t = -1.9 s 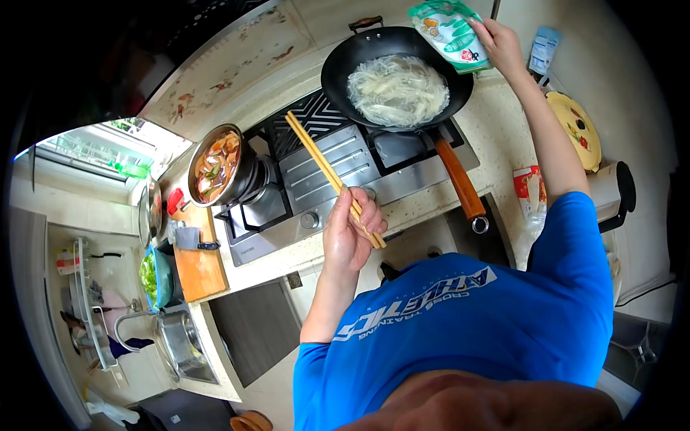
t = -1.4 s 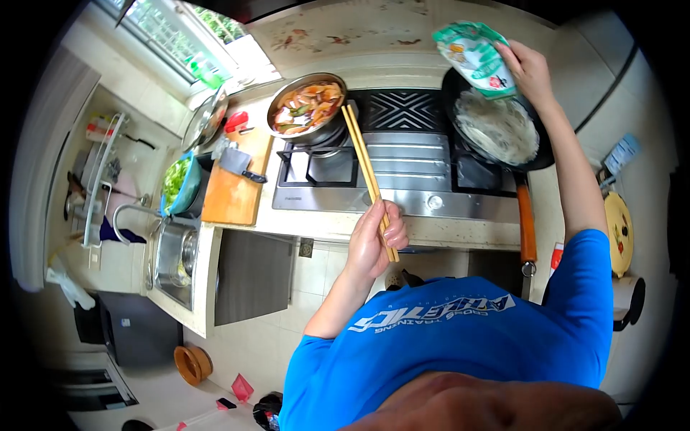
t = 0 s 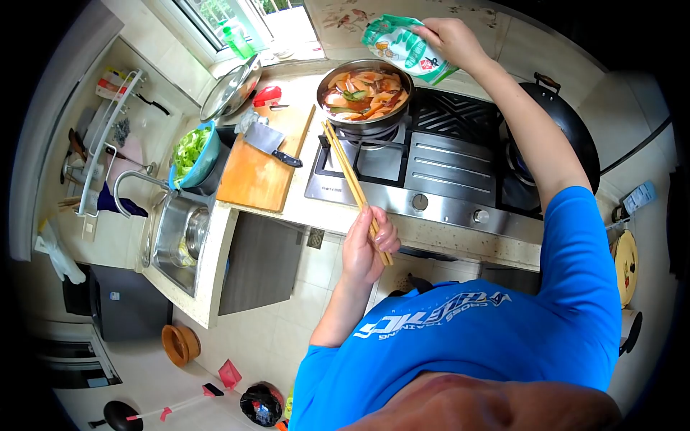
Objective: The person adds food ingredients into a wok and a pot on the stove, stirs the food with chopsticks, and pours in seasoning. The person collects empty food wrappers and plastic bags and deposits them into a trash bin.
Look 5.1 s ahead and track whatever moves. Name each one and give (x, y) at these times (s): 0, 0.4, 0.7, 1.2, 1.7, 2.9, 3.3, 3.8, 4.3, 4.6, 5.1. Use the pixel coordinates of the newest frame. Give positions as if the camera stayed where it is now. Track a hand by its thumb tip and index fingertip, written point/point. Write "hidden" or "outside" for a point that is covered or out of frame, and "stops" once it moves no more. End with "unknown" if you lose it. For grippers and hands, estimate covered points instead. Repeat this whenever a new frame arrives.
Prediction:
pair of wooden chopsticks: (358, 193) (362, 199) (358, 202) (352, 201) (325, 123) (328, 81) (340, 94) (352, 97) (556, 175) (549, 133) (559, 162)
green and white seasoning pouch: (408, 50) (400, 52) (383, 39) (386, 37) (491, 39) (620, 224) (612, 210) (601, 202) stops
left hand: (363, 209)/(380, 220) (366, 213)/(383, 226) (363, 217)/(381, 228) (357, 216)/(375, 227) (332, 144)/(329, 134) (335, 95)/(328, 96) (339, 106)/(341, 107) (355, 110)/(354, 106) (553, 172)/(554, 167) (541, 131)/(540, 130) (558, 154)/(556, 152)
right hand: (414, 28)/(424, 31) (408, 30)/(417, 33) (395, 25)/(406, 28) (403, 19)/(409, 22) (526, 28)/(516, 31) (626, 235)/(623, 235) (607, 217)/(611, 220) (595, 214)/(603, 219) (630, 229)/(633, 225) (635, 257)/(637, 254) (625, 219)/(629, 209)

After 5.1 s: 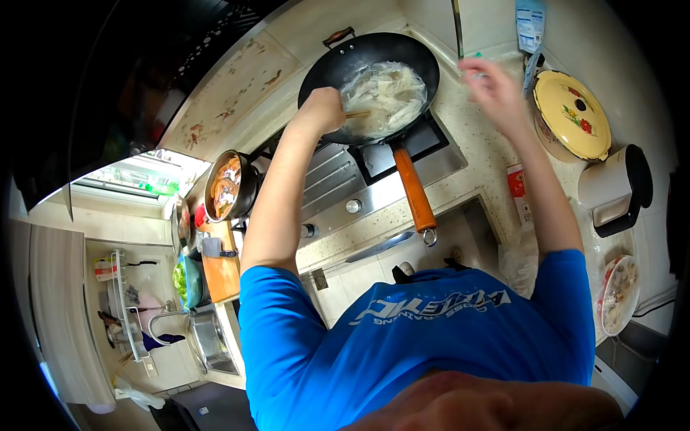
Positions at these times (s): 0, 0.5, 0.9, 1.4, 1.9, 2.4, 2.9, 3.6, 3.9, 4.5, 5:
pair of wooden chopsticks: (347, 115) (396, 83) (401, 64) (387, 72) (385, 72) (397, 60) (346, 67) (193, 288) (209, 285) stops
left hand: (336, 114)/(337, 112) (307, 151)/(295, 144) (287, 273)/(287, 273) (280, 290)/(281, 290) (278, 287)/(278, 287) (269, 297)/(269, 297) (270, 340)/(271, 340) (231, 364)/(231, 364) (230, 366)/(231, 366) (223, 356)/(224, 356) (220, 349)/(221, 350)
right hand: (464, 82)/(460, 66) (382, 88)/(387, 88) (398, 57)/(406, 57) (379, 65)/(385, 65) (376, 65)/(384, 66) (402, 42)/(405, 43) (380, 48)/(366, 52) (185, 290)/(188, 291) (208, 293)/(206, 291) (200, 217)/(202, 213) (207, 216)/(208, 213)

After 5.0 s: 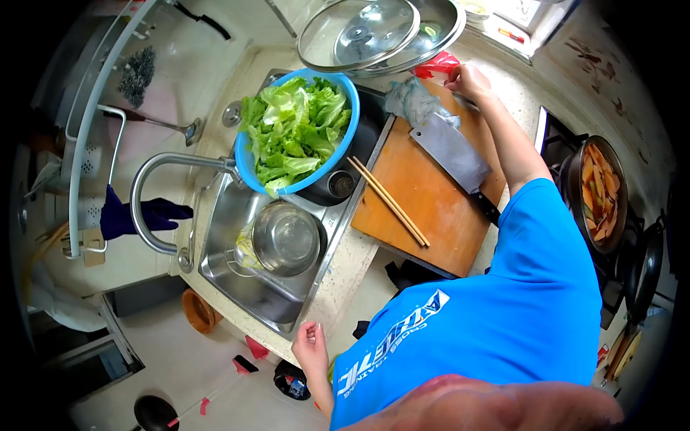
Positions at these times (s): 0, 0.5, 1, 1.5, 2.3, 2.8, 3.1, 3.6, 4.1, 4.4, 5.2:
small red wrapper: (438, 67) (435, 69) (440, 60) (263, 381) (282, 414) (288, 395) (285, 390) hidden hidden hidden hidden
left hand: (320, 326)/(315, 324) (322, 335)/(314, 332) (315, 377)/(310, 375) (298, 426)/(286, 424) (279, 418)/(279, 417) (293, 400)/(295, 404) (290, 399)/(293, 402) (262, 381)/(263, 381) (276, 372)/(275, 368) (258, 362)/(258, 357) (235, 275)/(238, 271)
right hand: (451, 85)/(456, 82) (444, 73)/(450, 69) (455, 87)/(457, 82) (271, 401)/(267, 401) (254, 410)/(254, 407) (267, 382)/(267, 377) (276, 387)/(278, 384) (336, 395)/(338, 392) (411, 396)/(411, 396) (404, 395)/(404, 394) (295, 352)/(295, 348)

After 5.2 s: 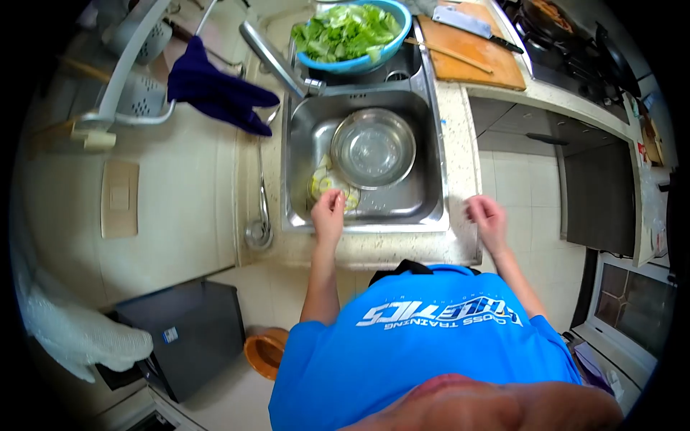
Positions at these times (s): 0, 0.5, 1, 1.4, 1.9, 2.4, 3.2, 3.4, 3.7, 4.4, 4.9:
clear plastic bag: (651, 202) (651, 202) (651, 202) (651, 202) (651, 202) (651, 202) (651, 202) (651, 202) (649, 198) (640, 194) (614, 164)
left hand: (340, 196)/(340, 193) (358, 193)/(353, 195) (361, 196)/(356, 197) (360, 195)/(354, 195) (363, 197)/(356, 199) (367, 195)/(362, 192) (579, 174)/(578, 171) (585, 157)/(584, 155) (612, 149)/(611, 147) (641, 191)/(640, 181) (618, 171)/(615, 164)
right hand: (472, 203)/(466, 205) (423, 205)/(428, 206) (424, 204)/(428, 206) (420, 203)/(430, 202) (422, 205)/(432, 210) (488, 227)/(487, 223) (623, 238)/(619, 237) (654, 224)/(658, 227) (652, 220)/(653, 225) (638, 201)/(638, 197) (645, 162)/(651, 162)

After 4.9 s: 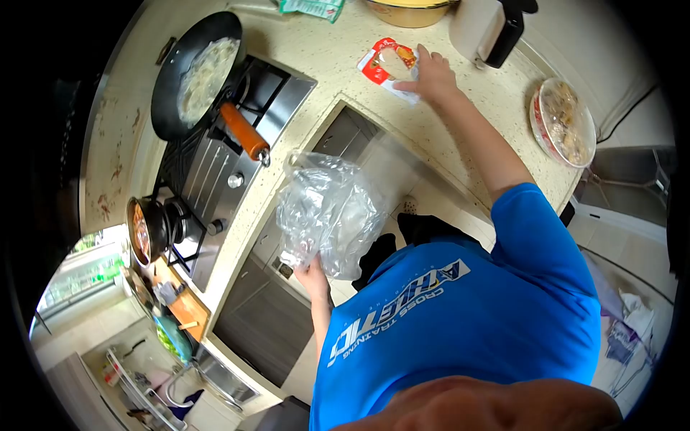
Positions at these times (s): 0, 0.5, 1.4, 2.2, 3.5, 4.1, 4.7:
red and white food packet: (392, 68) (388, 147) (347, 424) (396, 420) outside hidden hidden
clear plastic bag: (329, 213) (312, 291) (351, 395) (336, 395) (299, 428) outside outside
left hand: (317, 252)/(311, 243) (315, 325)/(305, 320) (353, 412)/(347, 410) (406, 415)/(407, 413) outside outside outside/(244, 430)
right hand: (401, 81)/(419, 50) (397, 154)/(404, 133) (347, 416)/(336, 409) (329, 411)/(321, 408) outside/(285, 427) outside outside

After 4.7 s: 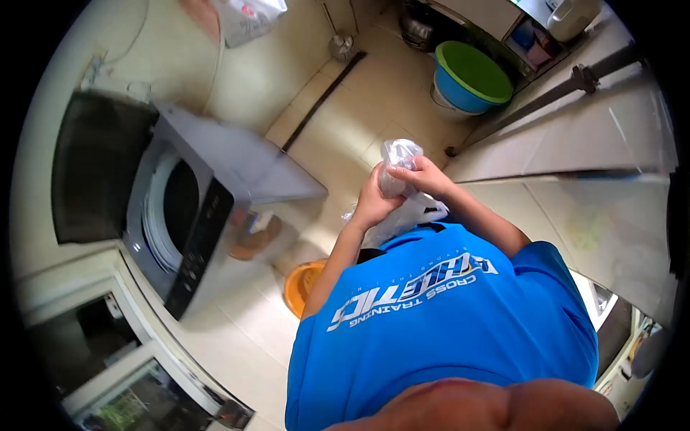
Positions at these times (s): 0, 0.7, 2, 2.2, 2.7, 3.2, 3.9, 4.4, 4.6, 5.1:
clear plastic bag: (399, 178) (383, 43) outside outside hidden hidden hidden hidden hidden hidden
left hand: (405, 197)/(390, 162) (385, 41)/(390, 22) outside outside outside outside outside (405, 48)/(415, 51) (403, 73)/(411, 76) (437, 136)/(440, 137)
right hand: (392, 166)/(393, 170) (385, 41)/(394, 38) outside/(409, 2) (421, 6)/(420, 11) (423, 27)/(423, 32) (425, 34)/(425, 38) (411, 70)/(412, 76) (386, 170)/(377, 172) (383, 218)/(370, 209) (375, 247)/(363, 244)

